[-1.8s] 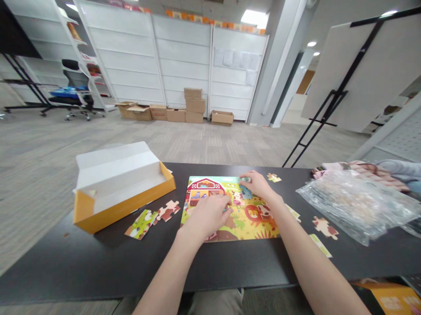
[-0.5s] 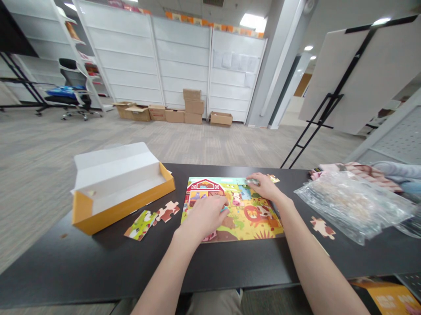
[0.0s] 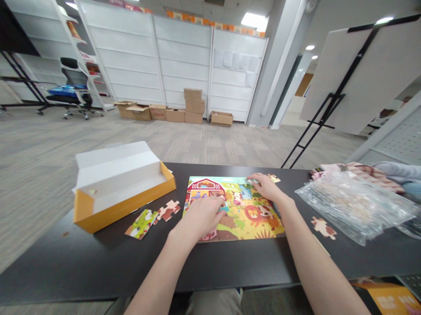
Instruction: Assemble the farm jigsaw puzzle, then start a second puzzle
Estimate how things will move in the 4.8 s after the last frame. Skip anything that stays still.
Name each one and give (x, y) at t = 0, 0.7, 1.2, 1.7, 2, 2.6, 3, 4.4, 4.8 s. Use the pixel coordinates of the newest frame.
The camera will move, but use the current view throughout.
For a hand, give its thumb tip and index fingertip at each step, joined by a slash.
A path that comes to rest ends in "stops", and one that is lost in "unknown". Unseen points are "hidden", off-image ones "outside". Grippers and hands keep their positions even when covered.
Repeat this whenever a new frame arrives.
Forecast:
yellow and brown jigsaw piece: (274, 179) (274, 179) (274, 179) (274, 179) (274, 179) (270, 178) (271, 179) (254, 230) (255, 232)
left hand: (224, 211)/(223, 208) (224, 211)/(223, 208) (224, 212)/(222, 208) (223, 210)/(221, 208) (222, 210)/(221, 207) (216, 209)/(217, 208) (213, 208)/(215, 205) (253, 240)/(252, 224) (255, 238)/(252, 226)
right hand: (252, 182)/(246, 179) (248, 181)/(245, 180) (249, 181)/(245, 180) (243, 182)/(240, 180) (248, 178)/(246, 177) (271, 182)/(275, 182) (274, 183)/(277, 178) (258, 224)/(263, 226) (259, 220)/(267, 231)

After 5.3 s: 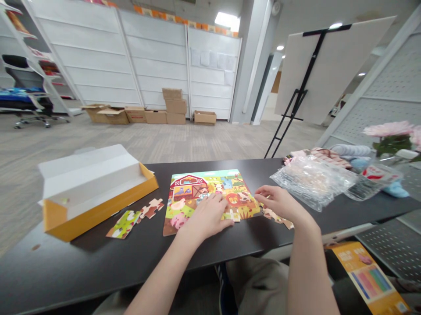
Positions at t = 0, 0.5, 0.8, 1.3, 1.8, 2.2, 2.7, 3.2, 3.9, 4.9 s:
cream and green jigsaw piece: (271, 214) (271, 214) (271, 214) (264, 201) (241, 209) (243, 209) (241, 213) (240, 212) (239, 209) (233, 211)
green corner jigsaw piece: (287, 222) (287, 222) (285, 216) (272, 214) stops
right hand: (255, 196)/(255, 199) (284, 215)/(284, 207) (284, 222)/(281, 212) (263, 196)/(265, 193) (244, 207)/(244, 202) (247, 207)/(246, 204) (243, 209)/(243, 205) (243, 213)/(239, 205) (243, 209)/(244, 203) (271, 182)/(268, 181)

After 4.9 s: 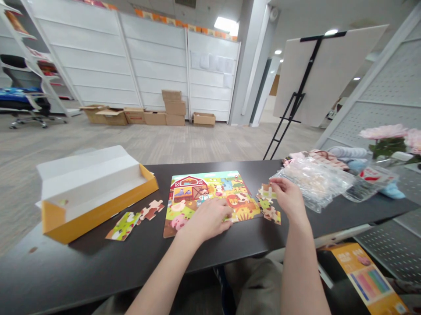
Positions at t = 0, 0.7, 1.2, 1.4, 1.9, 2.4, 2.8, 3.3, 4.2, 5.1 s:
lime green patterned jigsaw piece: (266, 192) (279, 199) (289, 204) stops
white fence jigsaw piece: (264, 204) (263, 199) (261, 189) (243, 193) (242, 202) (241, 212) (240, 213) (242, 213) (231, 216) (228, 217)
left hand: (231, 222)/(229, 221) (232, 221)/(230, 221) (228, 224)/(230, 219) (227, 224)/(228, 215) (227, 223)/(228, 212) (228, 223)/(229, 214) (229, 223)/(233, 214) (234, 224)/(236, 219) (218, 229)/(221, 209) (222, 226)/(222, 220)
right hand: (272, 184)/(268, 183) (259, 195)/(261, 192) (258, 185)/(258, 184) (245, 189)/(249, 189) (244, 195)/(241, 191) (243, 208)/(244, 205) (245, 209)/(245, 208) (280, 197)/(279, 199) (234, 222)/(227, 213) (231, 222)/(226, 218)

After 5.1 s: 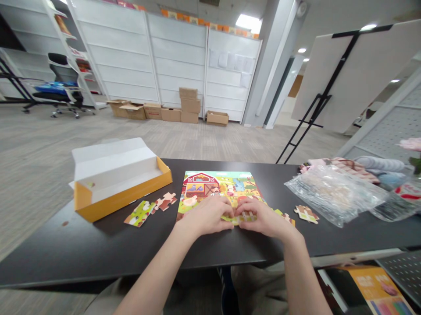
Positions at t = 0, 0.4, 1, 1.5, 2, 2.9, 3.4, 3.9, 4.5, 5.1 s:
lime green patterned jigsaw piece: (306, 214) (304, 212) (302, 211) (262, 208) (269, 210) hidden hidden hidden (297, 215) (297, 215)
green corner jigsaw piece: (287, 221) (287, 221) (287, 221) hidden hidden (267, 217) (269, 214) (267, 215) (257, 214) (255, 216)
right hand: (242, 223)/(237, 219) (287, 201)/(285, 200) (301, 215)/(303, 210) (268, 214)/(267, 208) (275, 217)/(276, 215) (269, 217)/(276, 216) (271, 208)/(278, 211) (268, 212)/(271, 212) (259, 214)/(254, 213) (261, 213)/(256, 214)

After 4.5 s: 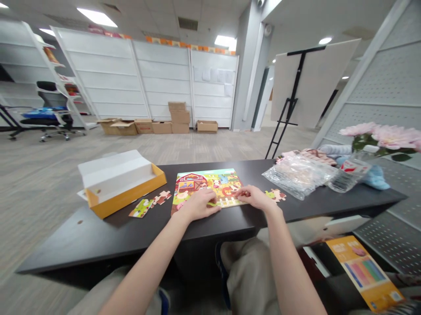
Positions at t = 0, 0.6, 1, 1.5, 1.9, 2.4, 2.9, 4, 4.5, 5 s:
left hand: (220, 207)/(214, 206) (219, 209)/(217, 205) (216, 215)/(216, 208) (218, 206)/(217, 204) (226, 202)/(218, 205) (226, 195)/(218, 195) (225, 190)/(224, 189) (238, 192)/(238, 193) stops
right hand: (238, 198)/(235, 199) (239, 197)/(236, 199) (239, 201)/(235, 199) (238, 200)/(236, 200) (237, 199)/(236, 199) (239, 199)/(237, 200) (254, 183)/(251, 186) (250, 188)/(246, 191) (250, 190)/(244, 191) (251, 191)/(243, 193)

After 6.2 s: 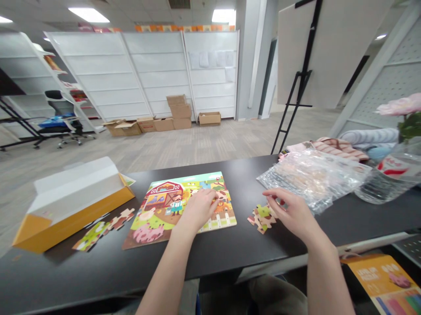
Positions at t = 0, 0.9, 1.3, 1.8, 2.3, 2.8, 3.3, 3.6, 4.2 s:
lime green patterned jigsaw piece: (264, 212) (263, 211) (264, 204) (269, 204) stops
brown and cream jigsaw piece: (260, 222) (260, 222) (260, 222) (259, 218) (253, 215) (242, 197) (225, 199) (221, 202) (221, 203)
left hand: (217, 199)/(219, 201) (218, 201)/(220, 201) (218, 206)/(220, 207) (213, 209)/(216, 212) (212, 204)/(216, 204) (218, 206)/(224, 203) (217, 203)/(224, 195) (217, 206)/(227, 197) (219, 209)/(222, 208)
right hand: (270, 197)/(264, 197) (261, 218)/(261, 210) (267, 208)/(264, 204) (259, 224)/(262, 214) (258, 220)/(258, 208) (247, 197)/(250, 193) (236, 196)/(235, 196) (233, 199)/(227, 198) (233, 205)/(227, 202)

